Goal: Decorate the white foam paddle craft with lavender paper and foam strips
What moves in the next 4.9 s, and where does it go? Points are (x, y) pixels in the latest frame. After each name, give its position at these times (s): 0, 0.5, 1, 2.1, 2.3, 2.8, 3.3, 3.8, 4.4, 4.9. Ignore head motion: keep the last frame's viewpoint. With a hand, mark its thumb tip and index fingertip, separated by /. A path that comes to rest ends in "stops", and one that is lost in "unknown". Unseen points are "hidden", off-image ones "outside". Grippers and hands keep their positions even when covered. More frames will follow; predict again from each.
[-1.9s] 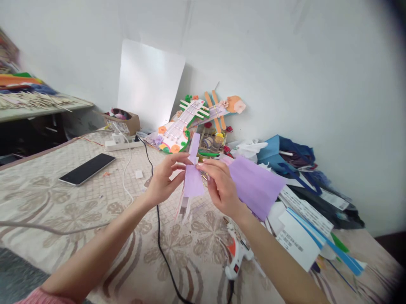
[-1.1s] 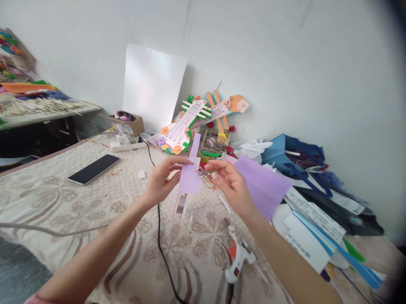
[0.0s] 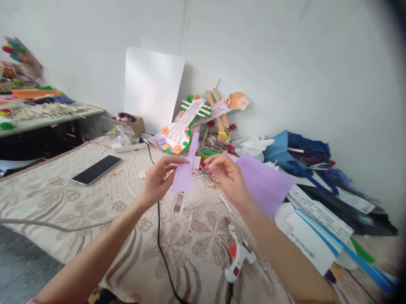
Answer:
white foam paddle craft with lavender paper strip: (185, 175) (185, 174) (185, 176) (189, 178) (189, 177) (189, 177) (188, 178) (189, 177) (192, 178) (193, 178)
left hand: (184, 179)/(183, 163) (183, 178)/(184, 163) (181, 172)/(188, 165) (184, 172)/(192, 166) (184, 172)/(192, 166) (184, 171)/(192, 166) (183, 171)/(191, 165) (184, 171)/(192, 165) (188, 173)/(195, 166) (188, 172)/(197, 166)
right hand: (209, 165)/(212, 171) (208, 169)/(199, 173) (210, 172)/(198, 172) (203, 170)/(203, 177) (211, 163)/(208, 175) (213, 167)/(213, 175) (216, 181)/(209, 172) (220, 183)/(219, 187) (239, 180)/(226, 183) (234, 182)/(226, 189)

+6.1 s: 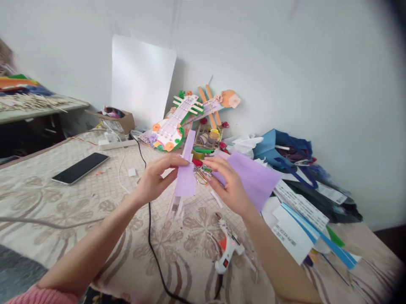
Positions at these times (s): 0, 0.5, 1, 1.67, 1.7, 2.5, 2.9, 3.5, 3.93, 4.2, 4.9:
white foam paddle craft with lavender paper strip: (184, 176) (183, 176) (180, 177) (177, 178) (177, 178) (178, 175) (180, 172) (179, 172) (179, 174) (178, 174) (175, 176)
left hand: (179, 170)/(189, 165) (180, 172)/(185, 157) (180, 171)/(185, 164) (181, 171)/(184, 160) (180, 171)/(184, 160) (178, 174)/(177, 160) (181, 176)/(179, 160) (179, 174)/(178, 159) (178, 172)/(178, 160) (176, 171)/(177, 161) (173, 170)/(178, 164)
right hand: (208, 178)/(202, 163) (201, 176)/(186, 167) (199, 175)/(190, 161) (196, 168)/(187, 167) (196, 169)/(187, 169) (196, 168)/(191, 162) (193, 170)/(188, 166) (187, 172)/(184, 166) (183, 171)/(184, 168) (184, 170)/(184, 157) (183, 163)/(181, 158)

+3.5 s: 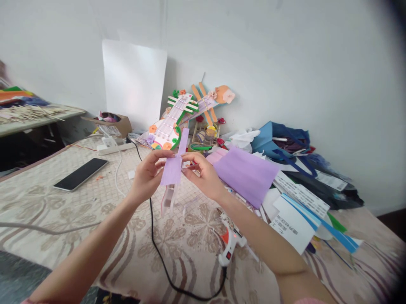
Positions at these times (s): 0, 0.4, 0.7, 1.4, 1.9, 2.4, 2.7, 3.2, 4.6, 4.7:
left hand: (175, 171)/(173, 157) (174, 170)/(173, 158) (172, 169)/(173, 159) (169, 168)/(173, 162) (164, 158)/(169, 156) (173, 163)/(174, 159) (173, 164)/(174, 159) (170, 166)/(171, 159) (164, 165)/(173, 162) (166, 167)/(174, 163)
right hand: (183, 169)/(180, 164) (179, 168)/(180, 165) (179, 167)/(179, 155) (178, 160)/(176, 156) (177, 164)/(176, 157) (179, 165)/(175, 159) (180, 164)/(175, 156) (180, 165)/(175, 157) (181, 160)/(181, 158) (179, 157)/(181, 157)

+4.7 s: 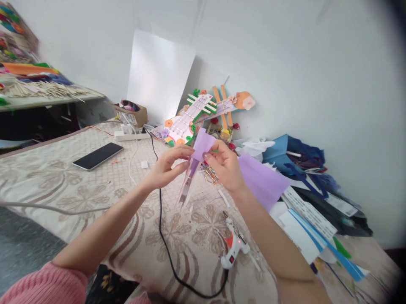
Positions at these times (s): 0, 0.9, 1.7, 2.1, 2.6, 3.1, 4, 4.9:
white foam paddle craft with lavender paper strip: (192, 168) (193, 169) (193, 166) (180, 170) (187, 153) (180, 168) (191, 178) (195, 185)
left hand: (191, 163)/(199, 161) (198, 152)/(193, 156) (195, 155)/(190, 150) (189, 200)/(171, 173) (169, 173)/(174, 160) (166, 153)/(179, 157) (189, 207)/(211, 218) (182, 192)/(183, 183)
right hand: (204, 155)/(206, 155) (253, 250)/(249, 261) (200, 167)/(193, 152) (199, 169)/(190, 155) (224, 165)/(220, 161) (220, 172)/(217, 171) (200, 218)/(198, 185) (189, 224)/(196, 193)

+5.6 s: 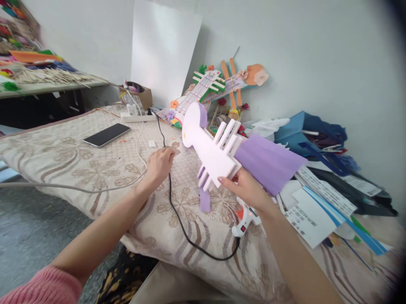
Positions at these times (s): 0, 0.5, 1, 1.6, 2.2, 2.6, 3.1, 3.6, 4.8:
white foam paddle craft with lavender paper strip: (211, 153) (210, 152) (210, 151) (211, 148) (215, 148) (211, 144) (209, 133) (212, 131) (219, 123)
left hand: (174, 156)/(176, 157) (170, 114)/(173, 117) (185, 123)/(179, 115) (201, 170)/(194, 161) (216, 156)/(204, 140) (211, 151)/(201, 131) (208, 144)/(202, 126) (206, 143)/(203, 127) (214, 131)/(207, 116)
right hand: (218, 177)/(215, 164) (216, 178)/(215, 167) (217, 179)/(215, 168) (220, 173)/(219, 161) (226, 165)/(225, 149) (229, 167)/(223, 156) (215, 197)/(207, 197) (244, 195)/(234, 191) (237, 193)/(243, 209)

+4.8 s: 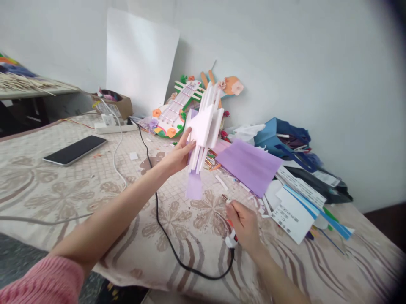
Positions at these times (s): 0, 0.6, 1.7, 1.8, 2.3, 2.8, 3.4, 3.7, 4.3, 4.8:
white foam paddle craft with lavender paper strip: (202, 133) (202, 129) (198, 125) (198, 124) (191, 124) (194, 124) (190, 123) (191, 123) (195, 123) (199, 124)
white hot glue gun: (232, 230) (235, 219) (233, 214) (234, 203) (229, 158) (237, 164) (234, 173) (233, 173) (231, 175) (226, 177)
left hand: (199, 141)/(191, 125) (197, 145)/(190, 125) (191, 142)/(190, 126) (190, 140)/(190, 126) (185, 132)/(186, 117) (186, 134)/(187, 120) (183, 132)/(186, 120) (184, 133)/(186, 120) (186, 134)/(188, 121) (191, 137)/(189, 123)
right hand: (226, 202)/(234, 217) (234, 234)/(229, 223) (236, 220)/(244, 215) (239, 211)/(245, 206) (227, 173)/(227, 178) (233, 176)/(233, 189) (226, 189)/(231, 198) (225, 189)/(228, 195) (225, 188)/(226, 189) (225, 188)/(229, 191)

